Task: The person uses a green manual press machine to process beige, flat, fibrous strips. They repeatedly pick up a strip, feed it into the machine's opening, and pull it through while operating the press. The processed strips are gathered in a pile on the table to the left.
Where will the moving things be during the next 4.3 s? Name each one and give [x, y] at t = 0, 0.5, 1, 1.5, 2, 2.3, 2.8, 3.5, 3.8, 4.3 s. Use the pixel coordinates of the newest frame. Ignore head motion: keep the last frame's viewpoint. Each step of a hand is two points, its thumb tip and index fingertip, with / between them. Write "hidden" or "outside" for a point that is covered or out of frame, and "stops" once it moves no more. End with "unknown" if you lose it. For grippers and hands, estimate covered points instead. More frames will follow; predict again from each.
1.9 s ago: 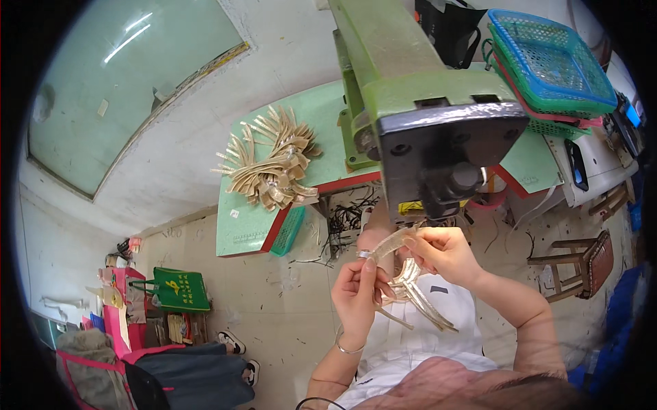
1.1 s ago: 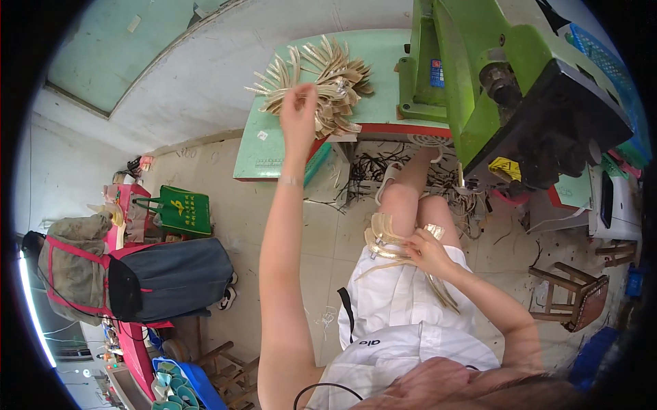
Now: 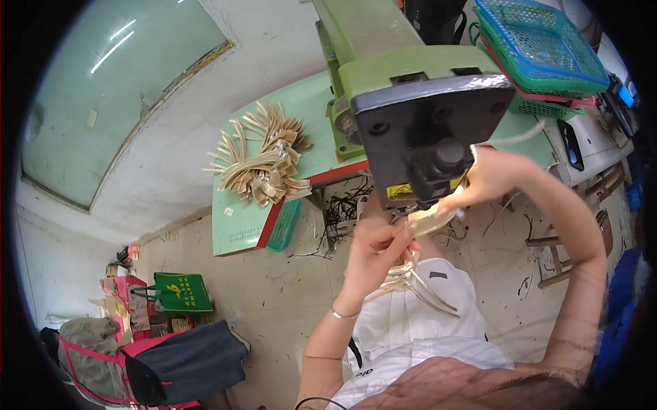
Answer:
gold-beige strip: [443, 212] [424, 215] [402, 217] [374, 215] [390, 236] [417, 226] [432, 210] [431, 216] [405, 219] [431, 208]
left hand: [406, 235]/[413, 245] [370, 225]/[380, 231] [334, 205]/[346, 204] [413, 224]/[422, 225] [390, 251]/[397, 257] [409, 234]/[416, 233] [408, 225]/[421, 224] [404, 225]/[420, 231] [378, 240]/[393, 237] [402, 222]/[405, 233]
right hand: [447, 216]/[449, 206] [441, 205]/[417, 175] [445, 205]/[427, 184] [432, 212]/[413, 185] [421, 269]/[399, 232] [444, 234]/[438, 231] [451, 208]/[452, 221] [453, 213]/[447, 221] [427, 217]/[425, 213] [443, 214]/[443, 200]

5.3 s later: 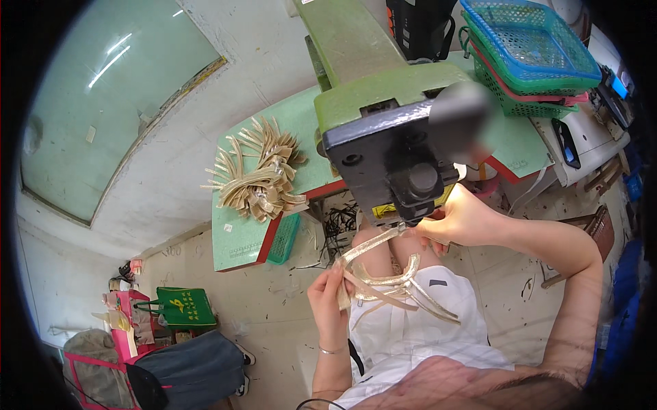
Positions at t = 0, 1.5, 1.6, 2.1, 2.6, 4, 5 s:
gold-beige strip: [372, 243] [378, 244] [362, 245] [243, 166] hidden hidden hidden
gold-beige strip: hidden hidden hidden [372, 281] [379, 265] [381, 234] [392, 259]
left hand: [337, 266]/[349, 269] [362, 261]/[368, 266] [336, 262]/[345, 265] [260, 165]/[259, 170] [353, 252]/[348, 244] [335, 226]/[349, 228] [396, 270]/[404, 270]
right hand: [414, 229]/[423, 237] [407, 232]/[406, 249] [398, 243]/[394, 257] [372, 288]/[372, 275] [389, 269]/[390, 266] [426, 223]/[409, 198] [415, 284]/[394, 256]

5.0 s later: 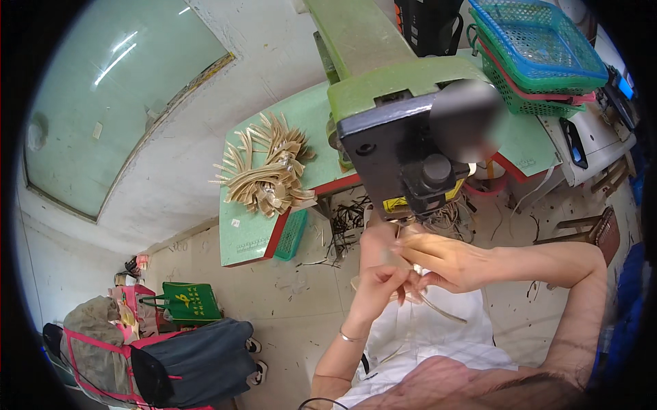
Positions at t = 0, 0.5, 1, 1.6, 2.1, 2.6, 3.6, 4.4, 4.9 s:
gold-beige strip: [400, 256] [442, 216] [420, 225] [423, 221] [436, 213] [428, 217] [408, 229] [405, 234] [410, 231]
left hand: [404, 267]/[412, 268] [423, 230]/[430, 235] [390, 239]/[401, 248] [403, 231]/[408, 242] [399, 236]/[409, 250] [383, 241]/[396, 251] [399, 237]/[391, 235] [395, 248]/[396, 257] [395, 243]/[397, 252]
right hand: [423, 282]/[403, 253] [459, 214]/[464, 228] [439, 221]/[437, 229] [433, 224]/[441, 217] [472, 165]/[466, 204] [469, 198]/[470, 213] [425, 222]/[436, 224] [439, 218]/[448, 232] [446, 217]/[444, 228]

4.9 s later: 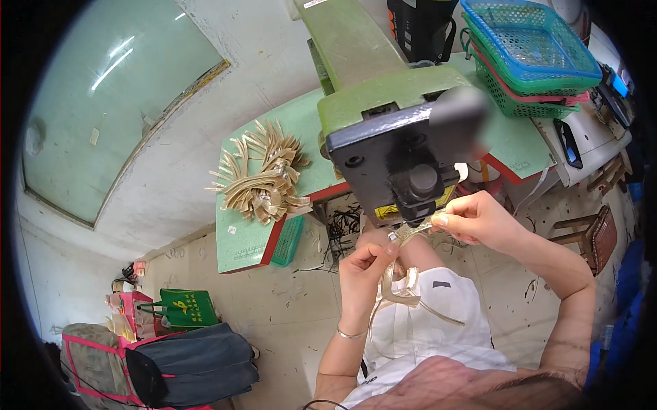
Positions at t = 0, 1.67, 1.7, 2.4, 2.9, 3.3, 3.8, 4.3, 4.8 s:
gold-beige strip: hidden [434, 220] [435, 219] [393, 234] [367, 236] [362, 231] [397, 260] [431, 223] [403, 234]
left hand: [389, 248]/[391, 257] [408, 239]/[417, 247] [408, 238]/[416, 246] [325, 223]/[338, 232] [417, 244]/[424, 232] [389, 242]/[400, 242] [401, 264]/[408, 268] [414, 240]/[422, 239] [384, 252]/[396, 250]
right hand: [438, 221]/[437, 232] [441, 210]/[441, 193] [442, 210]/[439, 191] [439, 221]/[418, 199] [426, 226]/[407, 204] [421, 227]/[402, 200] [416, 275]/[396, 253] [450, 221]/[452, 230] [427, 230]/[426, 232]

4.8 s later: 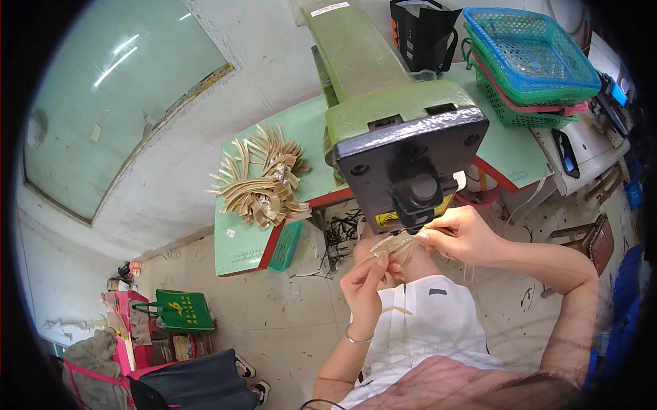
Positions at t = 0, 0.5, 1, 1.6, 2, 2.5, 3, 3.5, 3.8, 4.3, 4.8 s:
gold-beige strip: [401, 242] [404, 237] [400, 237] [378, 249] [387, 248] [382, 250] [223, 191] hidden hidden hidden hidden
left hand: [383, 259]/[394, 257] [398, 248]/[397, 250] [369, 257]/[378, 268] [338, 272]/[352, 280] [374, 249]/[372, 245] [361, 266]/[369, 271] [262, 190]/[247, 164] [283, 189]/[263, 169] [284, 187]/[267, 174] [288, 191]/[271, 161] [283, 192]/[265, 168]
right hand: [425, 239]/[424, 240] [410, 237]/[405, 218] [446, 185]/[441, 222] [421, 233]/[430, 246] [406, 237]/[419, 243] [408, 243]/[412, 256] [407, 266]/[408, 275] [424, 264]/[422, 270] [421, 267]/[420, 272] [427, 270]/[425, 275] [431, 276]/[429, 282]

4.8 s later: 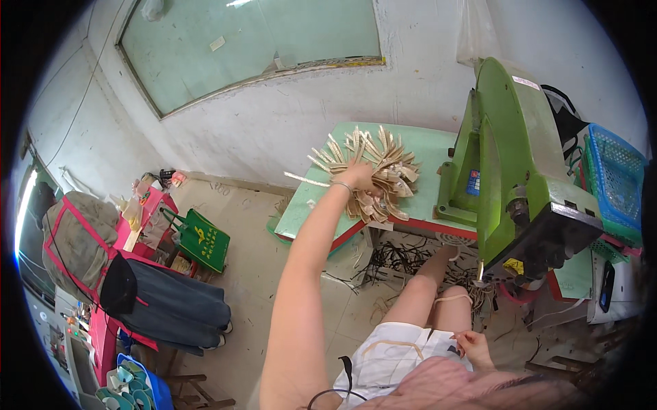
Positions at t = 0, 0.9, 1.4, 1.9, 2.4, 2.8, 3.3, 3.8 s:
bundle of beige strips: [371, 175] [368, 176] [326, 206] [211, 266] [264, 230] [309, 220] stops
left hand: [377, 196]/[371, 165] [381, 197]/[373, 182] [341, 200]/[335, 196] [215, 258]/[219, 257] [285, 234]/[283, 234] [327, 234]/[318, 227] [329, 262]/[327, 266] [327, 260]/[325, 262]
right hand: [457, 335]/[452, 340] [459, 336]/[453, 341] [444, 330]/[439, 335] [365, 259]/[363, 262] [302, 251]/[302, 213] [330, 238]/[328, 221] [340, 238]/[337, 224] [347, 242]/[345, 230]

